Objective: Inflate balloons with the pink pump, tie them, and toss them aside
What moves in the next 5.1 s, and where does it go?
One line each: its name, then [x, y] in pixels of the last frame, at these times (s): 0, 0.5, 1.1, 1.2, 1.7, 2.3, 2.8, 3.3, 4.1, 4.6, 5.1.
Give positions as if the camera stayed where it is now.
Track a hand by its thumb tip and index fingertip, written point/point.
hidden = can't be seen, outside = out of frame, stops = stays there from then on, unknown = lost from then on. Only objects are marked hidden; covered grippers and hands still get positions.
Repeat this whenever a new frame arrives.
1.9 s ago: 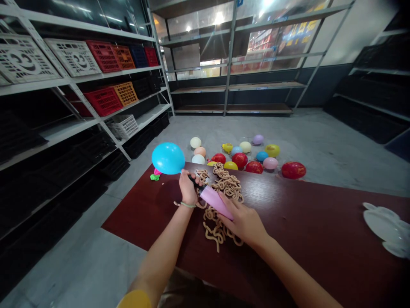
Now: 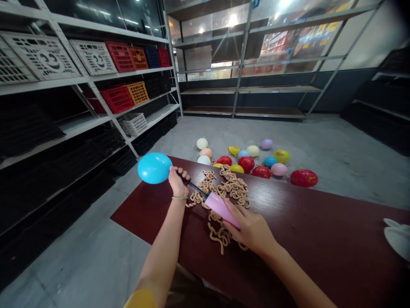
light blue balloon: [155, 168] [164, 163] [192, 152] [181, 155] [162, 145] [167, 115] [198, 140] [188, 158] [194, 162] [193, 161] [191, 159]
pink hand pump: [218, 206] [219, 204] [222, 203] [220, 203] [224, 204] [226, 199] [234, 195] [257, 224] [246, 232] [238, 223] [234, 214]
left hand: [174, 164]/[177, 170] [184, 165]/[186, 170] [198, 170]/[202, 176] [195, 168]/[198, 174] [187, 158]/[191, 165] [189, 133]/[192, 140] [211, 160]/[214, 167] [207, 171]/[210, 178] [212, 177]/[213, 182] [211, 178]/[212, 182] [211, 173]/[214, 180]
right hand: [229, 219]/[225, 198] [228, 218]/[225, 195] [229, 217]/[227, 196] [228, 217]/[227, 195] [229, 215]/[231, 195] [229, 214]/[232, 192] [239, 210]/[240, 190] [268, 241]/[261, 215] [258, 254]/[251, 223] [248, 245]/[242, 217] [241, 231]/[238, 205]

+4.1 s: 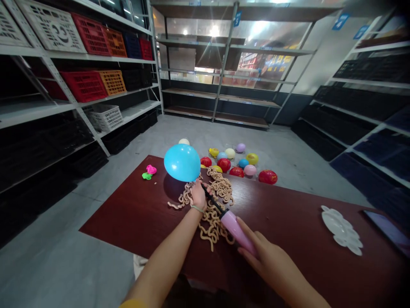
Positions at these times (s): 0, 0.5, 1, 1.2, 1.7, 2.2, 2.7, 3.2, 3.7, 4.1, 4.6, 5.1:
light blue balloon: [183, 163] [182, 162] [182, 160] [178, 146] [152, 122] [173, 134] [214, 147] [259, 161] [277, 176] [274, 177] [223, 178] [231, 167]
pink hand pump: [233, 227] [226, 219] [224, 211] [227, 210] [245, 208] [213, 203] [233, 219] stops
left hand: [200, 177]/[202, 183] [200, 178]/[201, 183] [202, 173]/[204, 180] [204, 167]/[207, 175] [173, 155]/[177, 161] [180, 171]/[182, 178] [212, 184]/[209, 194] [232, 196]/[225, 207] [226, 186]/[221, 203] [227, 199]/[224, 201] [194, 192]/[192, 194] [191, 190]/[189, 194]
right hand: [243, 245]/[237, 218] [234, 238]/[229, 213] [229, 227]/[226, 202] [230, 226]/[230, 201] [252, 223]/[250, 202] [224, 211]/[217, 196] [230, 196]/[222, 184] [233, 187]/[221, 184] [239, 192]/[228, 190] [240, 194]/[230, 191] [218, 242]/[206, 238] [228, 231]/[222, 231]

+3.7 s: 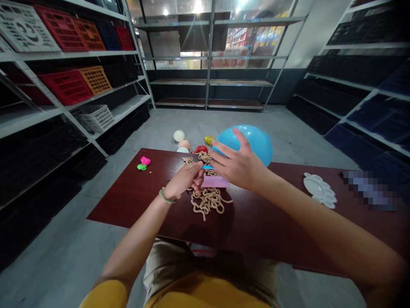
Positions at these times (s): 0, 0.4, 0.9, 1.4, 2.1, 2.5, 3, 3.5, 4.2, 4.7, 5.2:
light blue balloon: [247, 145] [246, 147] [204, 156] [210, 145] [224, 144] [249, 169] [229, 142] [230, 176] [219, 134] [216, 125] [250, 149]
beige wavy string: hidden hidden hidden hidden [232, 141] [204, 141] [213, 153] [213, 158] [210, 155] [210, 157] [216, 156]
left hand: [205, 161]/[202, 177] [207, 172]/[206, 175] [179, 171]/[178, 174] [177, 170]/[177, 174] [204, 163]/[202, 168] [217, 168]/[215, 174] [210, 165]/[211, 167] [210, 163]/[209, 166] [204, 156]/[204, 161] [205, 157]/[205, 161] [214, 160]/[214, 165]
right hand: [217, 165]/[209, 165] [218, 167]/[211, 166] [206, 211]/[196, 210] [211, 199]/[206, 200] [240, 107]/[242, 109] [212, 121]/[210, 123] [221, 151]/[217, 151] [225, 155]/[222, 154] [223, 157]/[219, 157] [223, 157]/[220, 159] [224, 149]/[219, 151]

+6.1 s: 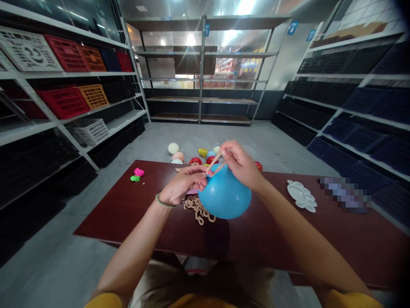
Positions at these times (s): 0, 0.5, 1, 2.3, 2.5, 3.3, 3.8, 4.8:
light blue balloon: [225, 192] [231, 194] [226, 203] [213, 168] [210, 172] [206, 171] [204, 168] [193, 154]
beige wavy string: [215, 163] [211, 171] [212, 181] [200, 180] [202, 180] [191, 178] stops
left hand: [210, 176]/[212, 175] [213, 180]/[211, 189] [212, 185]/[210, 196] [198, 177]/[197, 182] [200, 181]/[198, 182] [199, 182]/[197, 181] [195, 175]/[193, 177] [196, 175]/[196, 176]
right hand: [224, 151]/[220, 153] [212, 160]/[209, 160] unknown

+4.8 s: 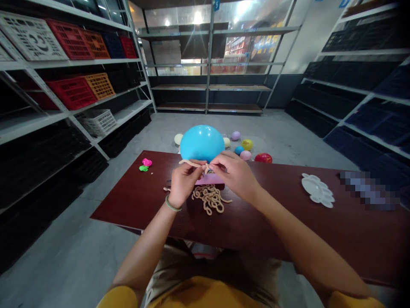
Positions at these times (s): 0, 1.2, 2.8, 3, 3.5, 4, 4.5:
light blue balloon: [202, 145] [213, 152] [243, 116] [219, 151] stops
left hand: [205, 167]/[205, 167] [203, 162]/[203, 164] [224, 126]/[217, 111] [222, 124]/[222, 120] [196, 137]/[199, 136] [142, 172]/[146, 171] [138, 173]/[142, 173]
right hand: [212, 164]/[212, 170] [221, 167]/[221, 173] [250, 128]/[267, 116] [253, 124]/[252, 121] [219, 137]/[216, 138] [160, 161]/[157, 161] [147, 164]/[147, 160]

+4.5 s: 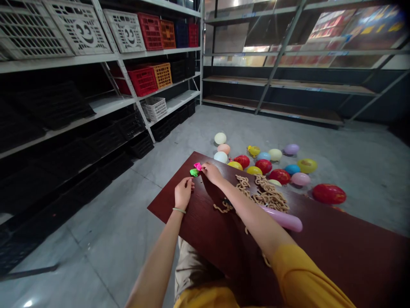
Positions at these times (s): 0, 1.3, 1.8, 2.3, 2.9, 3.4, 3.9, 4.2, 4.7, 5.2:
pink hand pump: [279, 218] [279, 218] [266, 213] [305, 239] [293, 235] [290, 231] [274, 225] [272, 221] [292, 235] [278, 226]
hot pink balloon: [198, 166] [286, 209] [254, 192] [237, 179] [234, 183] [238, 184] [239, 183] [235, 180] [226, 157] [235, 159]
left hand: [191, 179]/[193, 179] [300, 228]/[296, 228] [260, 192]/[258, 190] [241, 180]/[241, 175] [238, 183]/[240, 179] [241, 184]/[241, 179] [246, 182]/[247, 185] [242, 176]/[244, 183] [232, 161]/[234, 167] [244, 169]/[244, 175]
right hand: [199, 170]/[199, 165] [292, 205]/[281, 201] [273, 225]/[269, 208] [308, 256]/[298, 226] [297, 251]/[290, 223] [293, 247]/[286, 220] [276, 238]/[275, 211] [278, 238]/[275, 211] [301, 256]/[302, 227] [281, 242]/[280, 214]

